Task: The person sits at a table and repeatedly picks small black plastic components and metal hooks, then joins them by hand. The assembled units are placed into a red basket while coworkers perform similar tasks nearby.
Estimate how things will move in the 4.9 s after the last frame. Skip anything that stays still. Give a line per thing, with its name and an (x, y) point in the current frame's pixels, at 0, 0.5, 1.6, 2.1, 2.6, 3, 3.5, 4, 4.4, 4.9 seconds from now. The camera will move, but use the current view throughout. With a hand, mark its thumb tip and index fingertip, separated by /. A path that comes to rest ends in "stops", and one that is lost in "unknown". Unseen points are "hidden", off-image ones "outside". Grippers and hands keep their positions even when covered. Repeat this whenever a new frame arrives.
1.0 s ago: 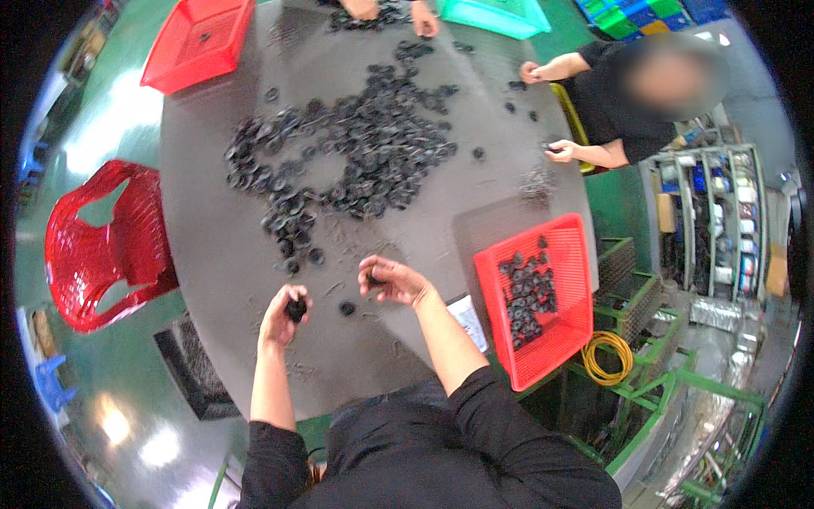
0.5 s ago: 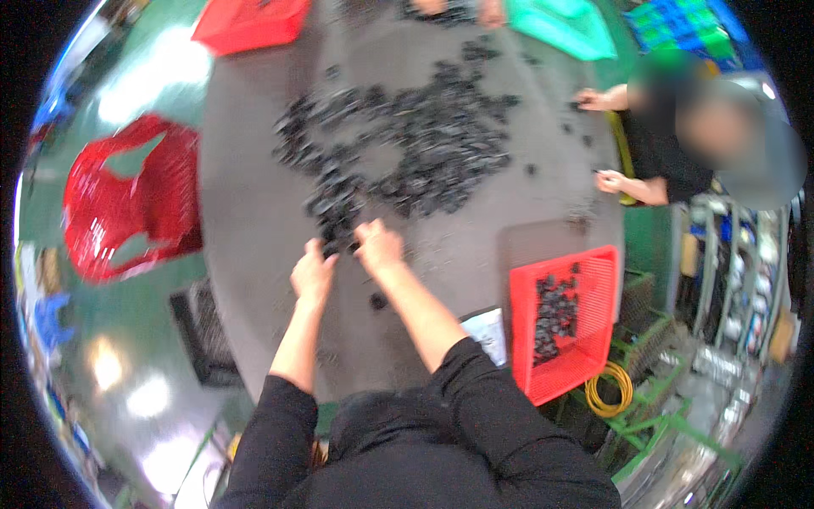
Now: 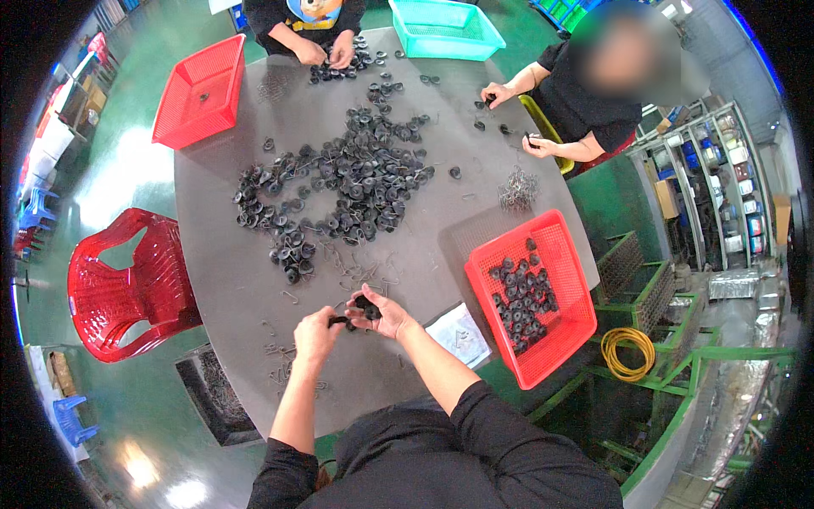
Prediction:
handful of black suction cups: (366, 307) hidden (536, 302) hidden hidden hidden hidden hidden hidden hidden
black suction cup: (350, 324) (350, 324) (350, 324) (347, 326) (382, 287) (525, 261) hidden hidden hidden hidden
pile of metal hooks: (286, 363) (286, 363) (286, 363) (286, 363) (286, 363) (286, 363) (286, 363) (286, 363) (283, 385) hidden
left hand: (341, 327)/(333, 318) (399, 333)/(402, 321) (389, 370)/(390, 347) (394, 371)/(401, 347) (422, 317)/(425, 296) (359, 284)/(343, 261) (327, 331)/(307, 313) (353, 304)/(332, 285) (307, 355)/(280, 349) (286, 366)/(268, 353)
right hand: (367, 287)/(353, 298) (387, 305)/(374, 314) (528, 299)/(538, 294) (357, 327)/(347, 319) (384, 292)/(385, 284) (520, 261)/(522, 260) (516, 300)/(520, 294) (519, 293)/(520, 291) (523, 292)/(527, 287) (532, 298)/(537, 289)

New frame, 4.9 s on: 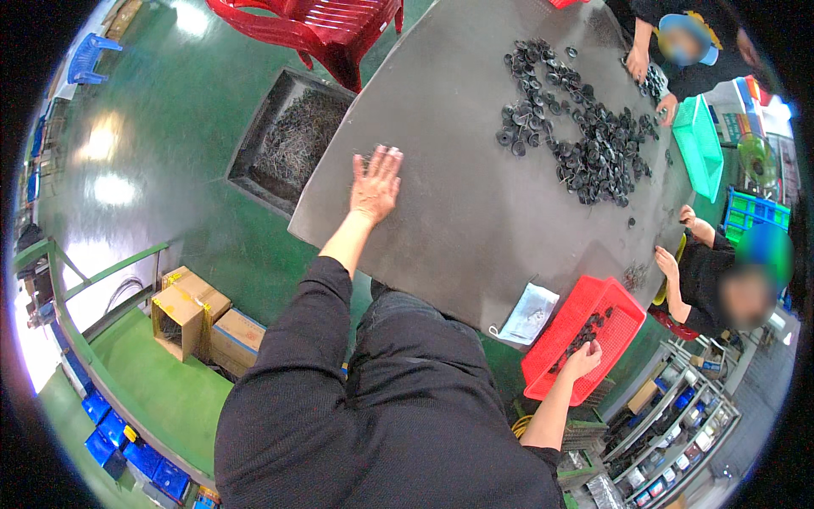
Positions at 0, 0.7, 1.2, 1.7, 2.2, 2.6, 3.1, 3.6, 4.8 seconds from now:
bunch of black suction cups with hooks: hidden hidden (516, 158) (532, 187) (529, 185) (522, 179) (539, 185) stops
bunch of black suction cups with hooks: hidden hidden (519, 171) (546, 220) (535, 226) (536, 229) (536, 229) (541, 228) (537, 236)
black suction cup with hook: hidden hidden hidden hidden hidden hidden (529, 175) (521, 165) (478, 169)
left hand: (395, 182)/(398, 155) (437, 135)/(436, 111) (512, 158)/(515, 149) (526, 176)/(535, 167) (529, 182)/(528, 176) (506, 180)/(515, 170) (529, 178)/(527, 171) (516, 164)/(510, 168) (493, 199)/(489, 188)
right hand: (589, 343)/(595, 342) (547, 190)/(551, 180) (520, 172)/(524, 154) (557, 220)/(559, 217) (547, 234)/(552, 229) (547, 207)/(551, 207) (569, 238)/(563, 242) (527, 238)/(532, 238) (553, 250)/(554, 250)

